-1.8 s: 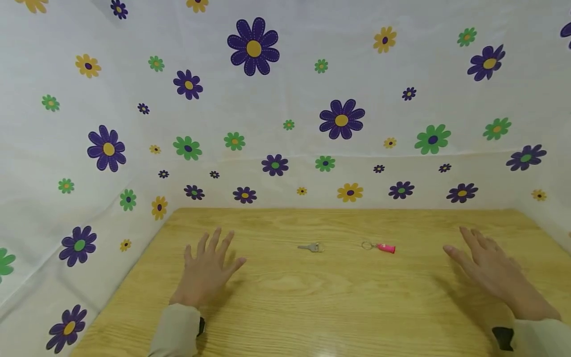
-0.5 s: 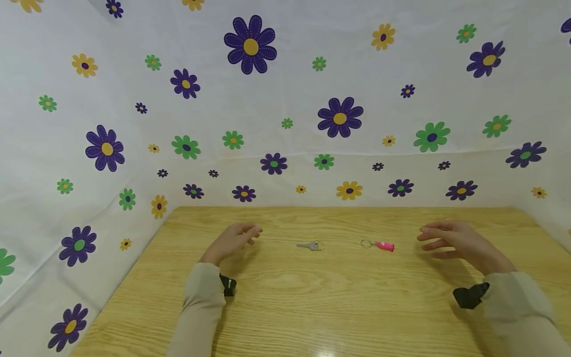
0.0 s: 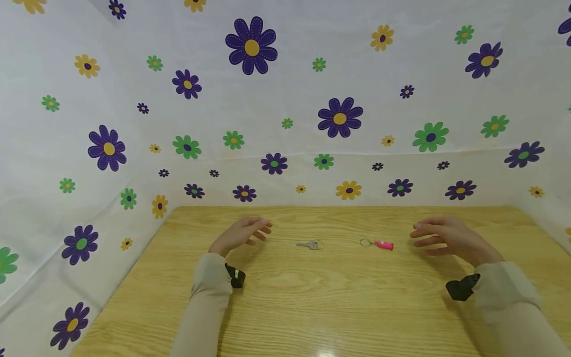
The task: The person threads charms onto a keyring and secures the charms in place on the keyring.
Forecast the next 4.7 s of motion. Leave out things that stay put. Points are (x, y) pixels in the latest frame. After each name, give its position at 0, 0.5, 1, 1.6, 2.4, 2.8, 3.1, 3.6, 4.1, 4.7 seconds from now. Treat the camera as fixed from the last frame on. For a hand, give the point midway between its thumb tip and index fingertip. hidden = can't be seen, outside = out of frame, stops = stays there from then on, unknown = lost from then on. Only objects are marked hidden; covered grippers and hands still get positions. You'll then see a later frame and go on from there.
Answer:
left hand: (271, 222) (282, 223) (290, 221) (295, 223) (305, 228) (308, 230) (308, 234) (309, 237) (309, 241) (311, 243)
right hand: (412, 227) (402, 225) (395, 228) (391, 226) (384, 231) (382, 234) (382, 236) (380, 238) stops

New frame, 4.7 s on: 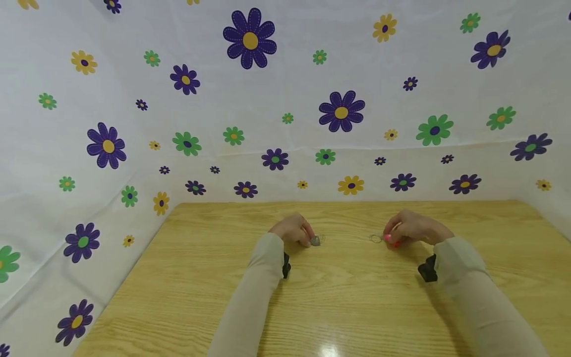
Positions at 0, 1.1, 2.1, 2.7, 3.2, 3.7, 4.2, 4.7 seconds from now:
silver key with small ring: (314, 241) (307, 239) (313, 239) (314, 238) (319, 237) (322, 238) (326, 238) (330, 236)
pink charm with keyring: (386, 238) (393, 228) (395, 230) (385, 235) (379, 233) (372, 235) (369, 236) (365, 237)
left hand: (312, 239) (313, 233) (317, 234) (318, 235) (323, 235) (328, 234) (332, 233) (336, 232)
right hand: (385, 237) (387, 235) (384, 235) (373, 238) (368, 239) (362, 241) (359, 241) (355, 242)

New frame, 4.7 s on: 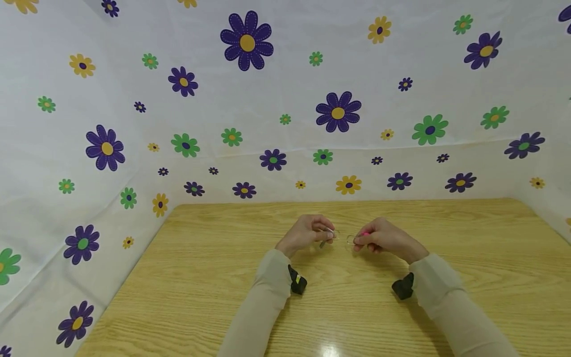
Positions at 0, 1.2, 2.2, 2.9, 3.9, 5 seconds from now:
pink charm with keyring: (362, 236) (358, 239) (358, 232) (363, 243) (353, 228) (351, 235)
left hand: (334, 231) (340, 235) (337, 238) (337, 233) (340, 236) (332, 244)
right hand: (353, 241) (349, 243) (349, 236) (350, 238) (345, 230) (342, 236)

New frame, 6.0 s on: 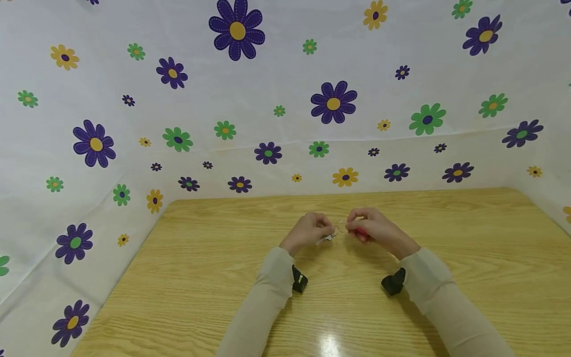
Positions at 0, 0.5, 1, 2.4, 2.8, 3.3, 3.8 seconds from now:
silver key with small ring: (327, 237) (331, 236) (327, 234) (319, 228) (324, 228) (327, 232) (327, 234)
left hand: (334, 229) (333, 232) (332, 227) (326, 222) (325, 224) (322, 227) (322, 227)
right hand: (346, 225) (338, 223) (342, 222) (354, 220) (360, 223) (363, 231) (363, 229)

